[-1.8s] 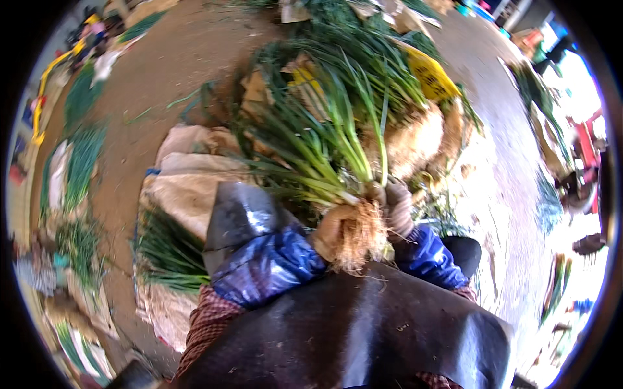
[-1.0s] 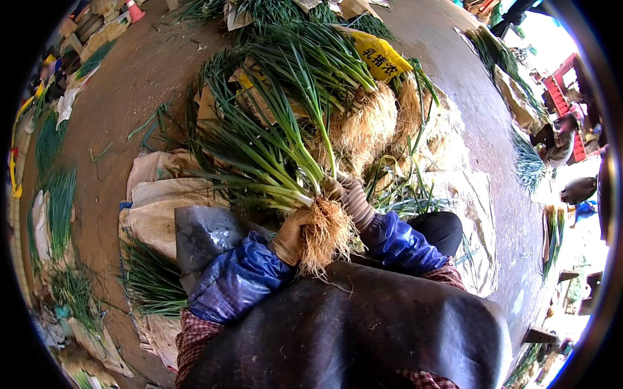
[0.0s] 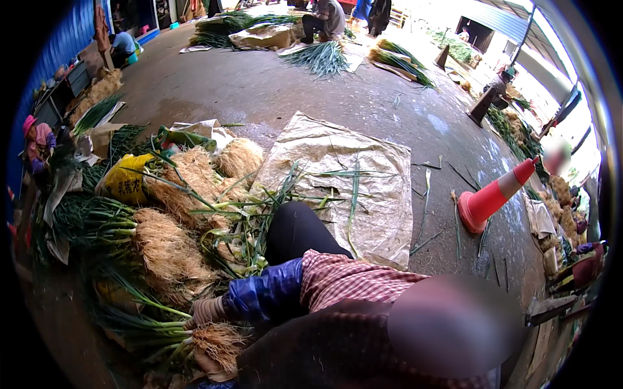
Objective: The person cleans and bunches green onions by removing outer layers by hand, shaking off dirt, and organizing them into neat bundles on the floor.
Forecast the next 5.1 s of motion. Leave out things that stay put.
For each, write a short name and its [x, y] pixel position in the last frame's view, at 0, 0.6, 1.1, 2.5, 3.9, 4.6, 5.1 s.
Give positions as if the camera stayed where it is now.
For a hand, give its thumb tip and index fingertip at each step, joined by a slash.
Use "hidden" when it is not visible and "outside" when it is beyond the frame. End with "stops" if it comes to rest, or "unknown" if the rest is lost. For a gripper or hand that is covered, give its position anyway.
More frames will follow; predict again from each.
bunch of green onions: [170, 336] [180, 335] [191, 330] [185, 336] [166, 324] [165, 336] [168, 339]
few green onions with roots: hidden hidden hidden hidden hidden [132, 216] [158, 301]
right hand: [185, 325]/[196, 322] [192, 309]/[191, 307] [205, 307]/[202, 301] [208, 307]/[199, 306] [192, 300]/[194, 302] [151, 224]/[150, 214] [187, 319]/[190, 316]

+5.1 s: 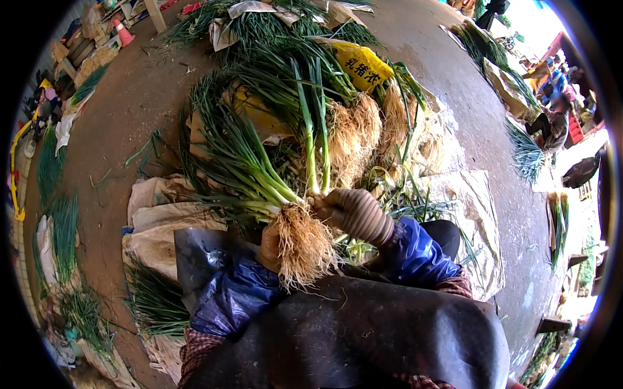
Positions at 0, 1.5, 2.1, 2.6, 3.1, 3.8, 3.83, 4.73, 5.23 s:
bunch of green onions: [271, 193] [284, 201] [291, 202] [293, 203] [286, 203] [307, 206] [306, 206] [300, 208] [298, 210]
few green onions with roots: [316, 165] [335, 180] [338, 176] [336, 181] [331, 182] [342, 196] [339, 196] [342, 178] [342, 180]
left hand: [279, 215]/[303, 211] [309, 225]/[328, 220] [312, 227]/[325, 221] [313, 227]/[327, 221] [308, 228]/[324, 220] [338, 236]/[343, 228] [337, 236]/[342, 227] [328, 230]/[330, 223] [331, 233]/[334, 223]
right hand: [322, 205]/[323, 205] [350, 175]/[341, 184] [337, 221]/[332, 216] [341, 191]/[325, 176] [357, 226]/[356, 225] [327, 174]/[319, 161] [326, 175]/[319, 163] [361, 233]/[358, 241] [340, 170]/[343, 179]

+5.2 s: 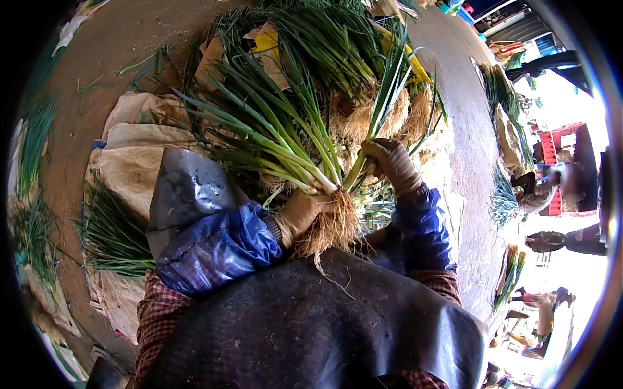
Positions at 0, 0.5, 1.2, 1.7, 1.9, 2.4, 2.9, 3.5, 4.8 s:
bunch of green onions: [310, 167] [307, 160] [308, 154] [304, 152] [294, 141] [296, 136] [298, 136] [307, 135] [314, 148]
few green onions with roots: [364, 154] [359, 147] [350, 142] hidden hidden hidden hidden hidden hidden
few green onions with roots: hidden hidden hidden hidden hidden hidden [381, 78] [382, 98] [370, 145]
left hand: [338, 202]/[341, 193] [333, 191]/[339, 189] [321, 195]/[338, 191] [315, 182]/[333, 184] [302, 173]/[328, 164] [306, 176]/[328, 171] [312, 165]/[330, 169] [308, 164]/[339, 170] [319, 182]/[340, 187]
right hand: [365, 144]/[363, 153] [402, 183]/[396, 181] [348, 167]/[344, 167] [338, 169]/[334, 165] [380, 112]/[380, 102] [404, 91]/[407, 97] [377, 108]/[385, 93] [384, 146]/[385, 152] [417, 180]/[412, 170]

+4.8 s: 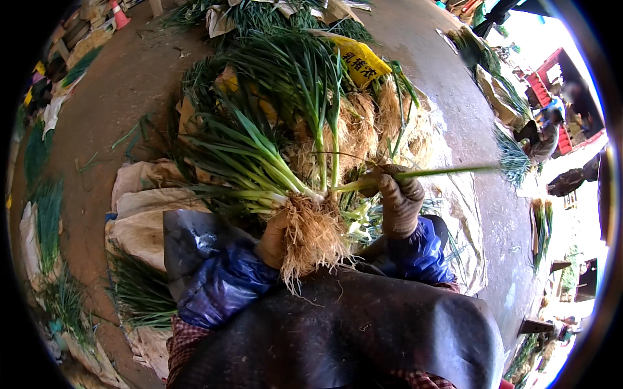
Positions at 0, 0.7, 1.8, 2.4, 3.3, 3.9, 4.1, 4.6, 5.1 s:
bunch of green onions: [280, 180] [279, 178] [276, 181] [280, 185] [298, 198] [297, 197] [279, 198] [284, 185] [306, 174]
few green onions with roots: [328, 160] [324, 142] [315, 160] [318, 167] hidden hidden hidden hidden hidden
left hand: [293, 208]/[316, 207] [292, 201]/[317, 205] [285, 208]/[312, 201] [284, 212]/[306, 206] [316, 230]/[333, 228] [324, 241]/[340, 236] [311, 229]/[329, 225] [297, 208]/[319, 207] [320, 213]/[337, 204]
right hand: [383, 178]/[377, 170] [331, 173]/[319, 175] [340, 141]/[331, 141] [319, 207]/[308, 207] [327, 195]/[322, 192] [340, 201]/[328, 192] [330, 195]/[323, 193] [309, 258]/[324, 193] [366, 205]/[354, 198]

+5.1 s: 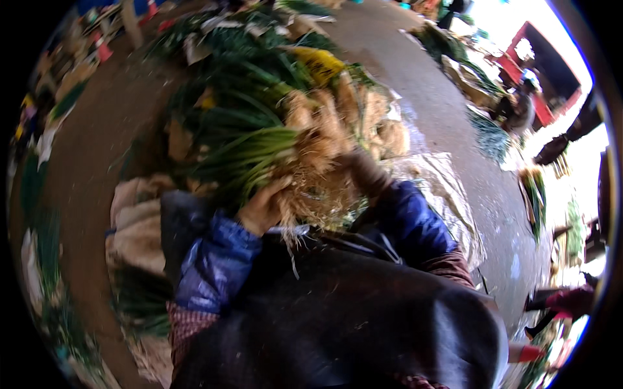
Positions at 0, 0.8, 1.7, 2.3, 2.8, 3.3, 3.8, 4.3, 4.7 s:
bunch of green onions: [273, 151] [224, 123] [133, 50] [237, 88] [348, 82] [385, 102] [346, 100] [372, 49] [264, 222]
left hand: [287, 177]/[303, 172] [234, 97]/[254, 86] [192, 144]/[202, 100] [174, 197]/[224, 147] [321, 147]/[374, 194] [362, 167]/[403, 229] [360, 179]/[401, 248] [318, 216]/[370, 213] [209, 319]/[213, 294]
right hand: [331, 172]/[319, 168] [302, 164]/[287, 145] [377, 172]/[382, 145] [310, 102]/[282, 112] [398, 99]/[393, 80] [401, 78]/[399, 71] [356, 123]/[342, 92] [345, 195]/[276, 200] [364, 115]/[324, 104]

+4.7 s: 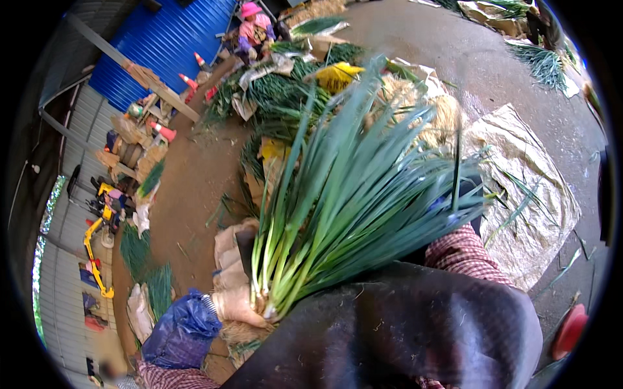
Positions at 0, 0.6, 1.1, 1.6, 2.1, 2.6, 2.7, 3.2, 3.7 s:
bunch of green onions: [307, 248] [274, 297] [257, 290] [263, 293] [261, 303] [271, 302] [270, 302] [265, 308] [259, 301]
left hand: [267, 322]/[271, 305] [257, 359]/[256, 341] [239, 341]/[243, 316] [238, 341]/[237, 318] [226, 341]/[228, 318] [235, 334]/[226, 313] [227, 340]/[218, 314] [230, 344]/[219, 324] [204, 323]/[198, 303]
right hand: [351, 133]/[322, 139] [456, 119]/[459, 129] [275, 271]/[265, 254] [405, 163]/[405, 161] [270, 277]/[262, 278] [430, 122]/[417, 112] [372, 147]/[355, 129] [347, 221]/[337, 221] [313, 166]/[307, 159]

